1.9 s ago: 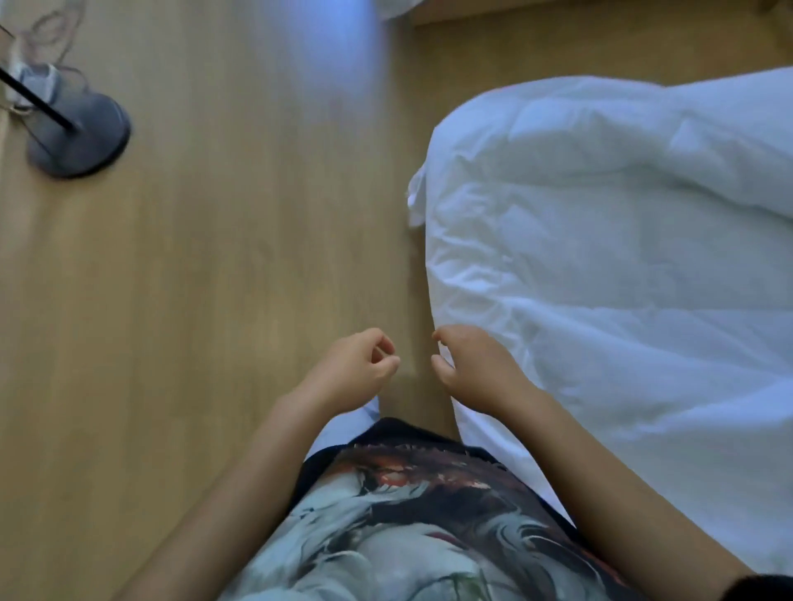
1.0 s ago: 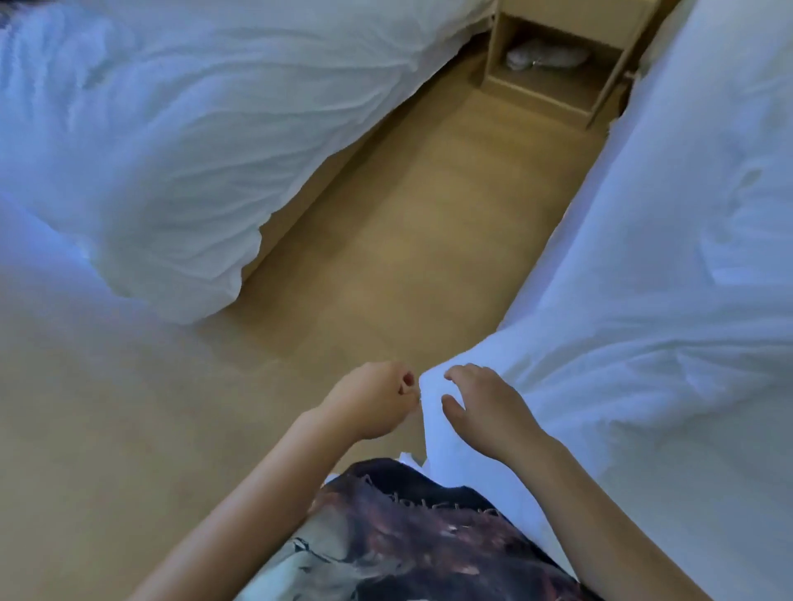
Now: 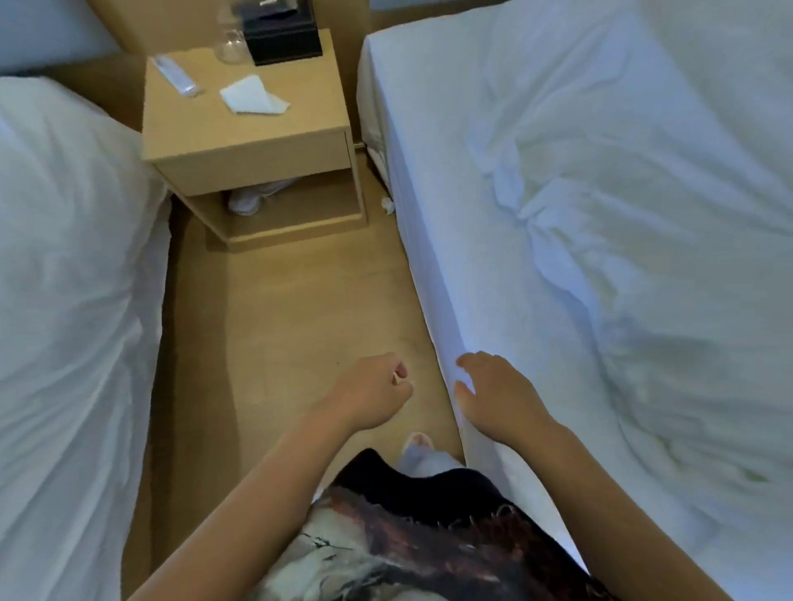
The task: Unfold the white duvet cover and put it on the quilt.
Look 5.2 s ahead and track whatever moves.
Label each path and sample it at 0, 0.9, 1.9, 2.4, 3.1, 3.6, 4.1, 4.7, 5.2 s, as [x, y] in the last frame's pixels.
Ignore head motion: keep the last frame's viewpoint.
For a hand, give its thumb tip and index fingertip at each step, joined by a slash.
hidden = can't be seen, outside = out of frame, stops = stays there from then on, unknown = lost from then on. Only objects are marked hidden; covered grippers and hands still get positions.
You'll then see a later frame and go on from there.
white duvet cover: [663, 235] [663, 235] [594, 170] [590, 166] [582, 154] [613, 89] [611, 94] [621, 69] [519, 69]
left hand: [410, 376]/[403, 370] [482, 62]/[477, 72] [507, 107]/[486, 95] [499, 93]/[499, 98] [493, 95]/[507, 94] [522, 20]/[498, 39] [535, 7]/[533, 17] outside [370, 14]/[372, 10]
right hand: [462, 376]/[461, 371] [499, 37]/[504, 42] [558, 97]/[554, 82] [527, 118]/[523, 121] [516, 95]/[514, 96] [523, 29]/[533, 27] [539, 2]/[568, 3] outside [401, 4]/[404, 3]

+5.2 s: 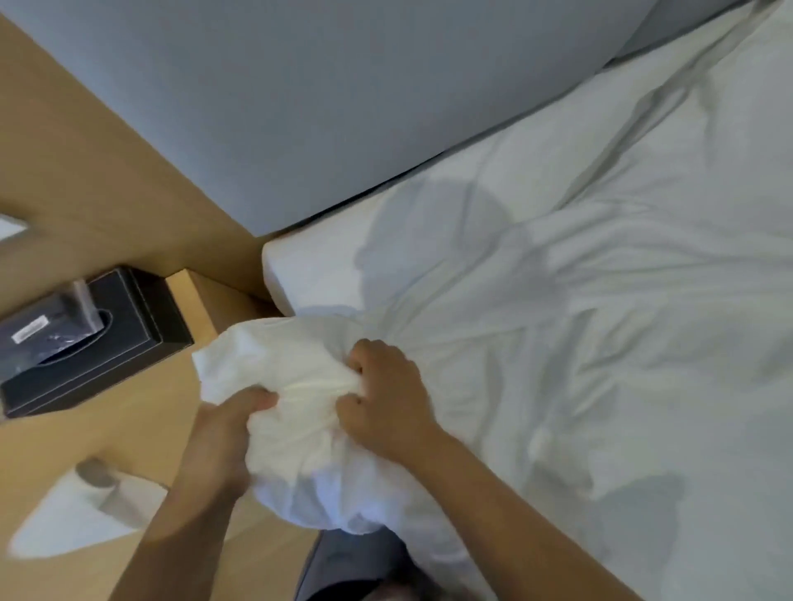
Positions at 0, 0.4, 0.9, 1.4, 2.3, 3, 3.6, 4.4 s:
white duvet cover: [582, 359] [563, 380] [634, 370] [665, 349] [735, 429] [711, 318] [666, 288] [662, 254]
left hand: [274, 399]/[275, 373] [292, 391]/[234, 360] [464, 424]/[412, 372] [499, 389]/[458, 368] [588, 434]/[520, 373] [511, 202]/[478, 193] [504, 265]/[491, 245] [489, 207]/[460, 217]
right hand: [344, 397]/[347, 375] [417, 397]/[445, 380] [463, 481]/[502, 502] [576, 389]/[622, 395] [700, 499]/[726, 549] [497, 310]/[534, 287] [578, 179]/[599, 215] [545, 174]/[571, 164]

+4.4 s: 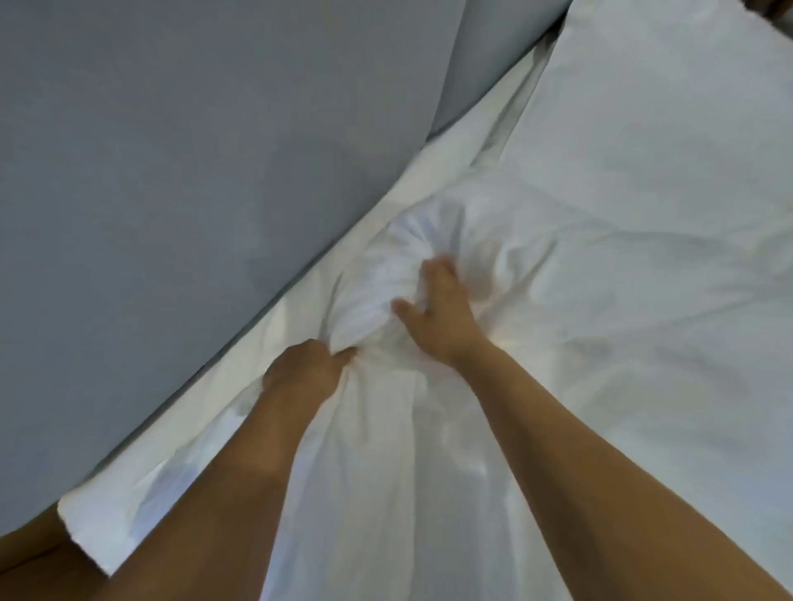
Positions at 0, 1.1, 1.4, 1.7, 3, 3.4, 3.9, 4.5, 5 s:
white duvet cover: [558, 347] [402, 491] [418, 556] outside [548, 577] [623, 363] [579, 306] [562, 260] [530, 279]
left hand: [352, 344]/[325, 362] [167, 524]/[109, 478] outside/[111, 591] outside outside [438, 307]/[410, 254] [410, 338]/[400, 350] [411, 259]/[378, 257] [382, 257]/[352, 250]
right hand: [400, 293]/[425, 268] outside/[237, 588] outside outside outside [498, 353]/[532, 303] [464, 290]/[496, 314] [524, 129]/[538, 122] [391, 269]/[421, 227]

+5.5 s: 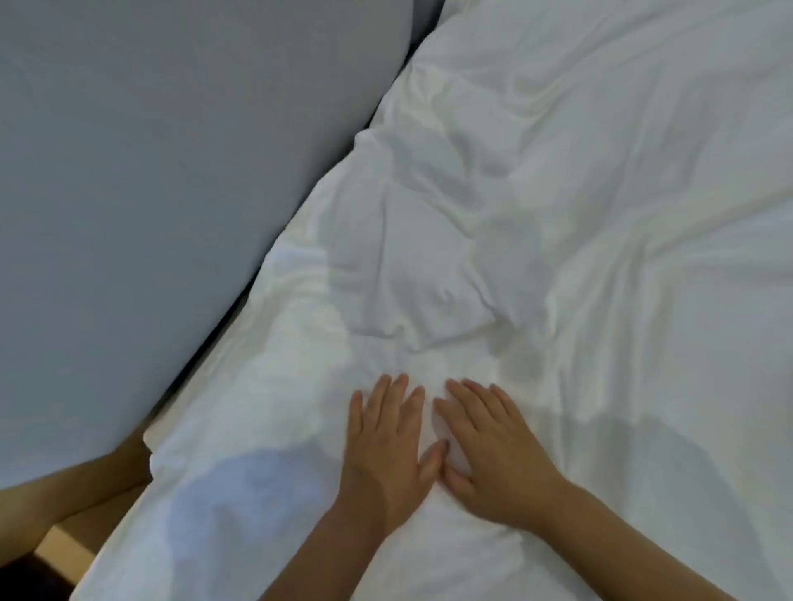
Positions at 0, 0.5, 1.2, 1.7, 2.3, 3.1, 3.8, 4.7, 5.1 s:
white duvet cover: [520, 297] [568, 422] [581, 487] [518, 537] [451, 551] outside outside outside outside
left hand: [438, 440]/[415, 412] [522, 595]/[505, 525] outside [384, 545]/[287, 482] [232, 485]/[195, 489] outside outside outside outside
right hand: [440, 466]/[446, 410] outside/[590, 528] outside outside/[532, 570] outside/[322, 540] outside outside outside outside

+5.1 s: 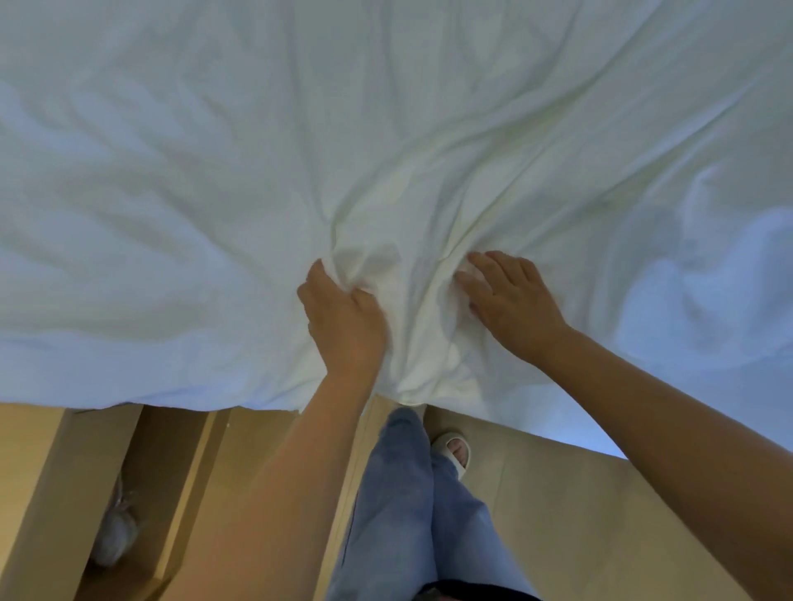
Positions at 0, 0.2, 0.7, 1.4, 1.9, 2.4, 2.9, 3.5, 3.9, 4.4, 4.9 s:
white duvet cover: [396, 198] [405, 193] [458, 146] [677, 195] [749, 167] [729, 148] [712, 131] outside outside [791, 112] outside
left hand: [349, 287]/[317, 262] [412, 299]/[421, 256] [548, 321]/[540, 276] outside outside/[781, 273] outside outside outside outside [771, 218]/[728, 178] outside
right hand: [490, 317]/[473, 289] [482, 301]/[463, 268] [542, 309]/[551, 318] outside outside outside outside outside outside outside outside

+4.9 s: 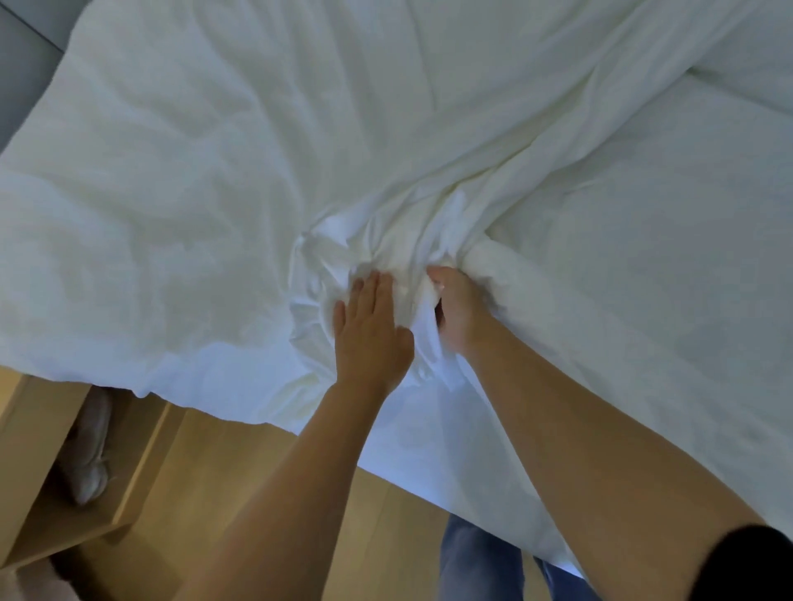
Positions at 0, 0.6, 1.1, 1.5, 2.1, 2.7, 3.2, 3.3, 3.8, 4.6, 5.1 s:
white duvet cover: [285, 186] [279, 175] [267, 162] [322, 161] [360, 159] [425, 124] [353, 126] [311, 111] outside [76, 83] [12, 126]
white quilt: [657, 297] [609, 298] [602, 295] [777, 301] outside outside hidden hidden hidden hidden hidden
left hand: [396, 322]/[382, 266] [395, 293]/[370, 238] [404, 275]/[373, 214] [384, 235]/[394, 201] [525, 323]/[572, 247] [557, 291]/[578, 247] [577, 311]/[593, 322] [539, 268]/[560, 309] unknown
right hand: [420, 271]/[404, 270] [406, 241]/[417, 222] [414, 233]/[422, 228] [527, 271]/[533, 269] [589, 319]/[579, 314] [729, 400]/[698, 396] [673, 322]/[669, 287] [569, 375]/[548, 314] [415, 188]/[404, 233] [525, 204]/[560, 186] [473, 214]/[489, 235]

